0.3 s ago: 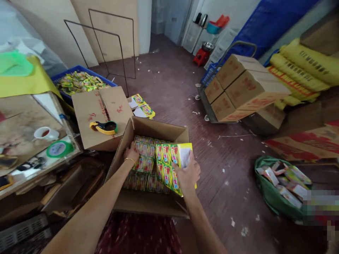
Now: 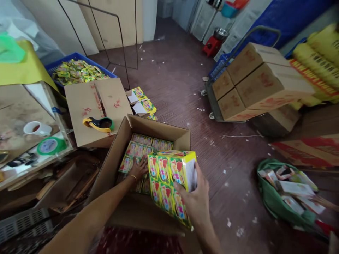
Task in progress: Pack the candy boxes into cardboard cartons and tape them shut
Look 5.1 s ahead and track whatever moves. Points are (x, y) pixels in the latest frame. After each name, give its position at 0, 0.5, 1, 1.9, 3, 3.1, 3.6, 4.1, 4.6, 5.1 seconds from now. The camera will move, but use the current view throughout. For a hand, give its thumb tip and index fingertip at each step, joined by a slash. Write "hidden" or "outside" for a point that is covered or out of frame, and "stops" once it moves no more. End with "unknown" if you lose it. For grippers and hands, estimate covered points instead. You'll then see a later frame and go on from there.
yellow-green candy box: (135, 157) (138, 142) (139, 146) (139, 146) (139, 146) (139, 146) hidden hidden hidden hidden
yellow-green candy box: (171, 185) (167, 161) (165, 149) (166, 147) (160, 161) (160, 161) hidden hidden hidden hidden
left hand: (145, 171)/(151, 168) (146, 149)/(146, 149) (155, 150)/(152, 143) (151, 158)/(161, 153) (128, 176)/(132, 172) unknown

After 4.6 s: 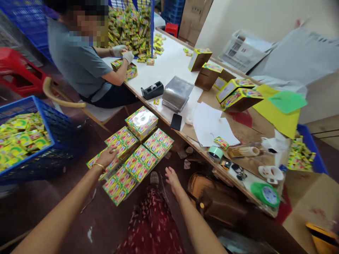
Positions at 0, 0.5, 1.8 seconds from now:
yellow-green candy box: (141, 122) (144, 120) (160, 147)
yellow-green candy box: (159, 143) (158, 142) (175, 142)
left hand: (119, 150)/(118, 148) (138, 118)/(134, 117) (153, 137)/(153, 135)
right hand: (166, 168)/(167, 167) (166, 144)/(164, 146) (177, 154)/(178, 155)

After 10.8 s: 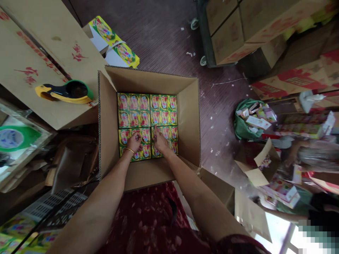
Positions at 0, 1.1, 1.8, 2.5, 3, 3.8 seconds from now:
brown cardboard carton: (148, 129) (151, 129) (152, 121) (149, 125) (151, 128) (152, 128)
left hand: (141, 139)/(142, 137) (156, 155)/(157, 150) (155, 100)/(157, 85) (148, 128)/(147, 122) unknown
right hand: (154, 139)/(156, 126) (164, 164)/(162, 152) (152, 128)/(156, 118) (154, 128)/(158, 120) (154, 128)/(157, 118) (156, 118)/(162, 108)

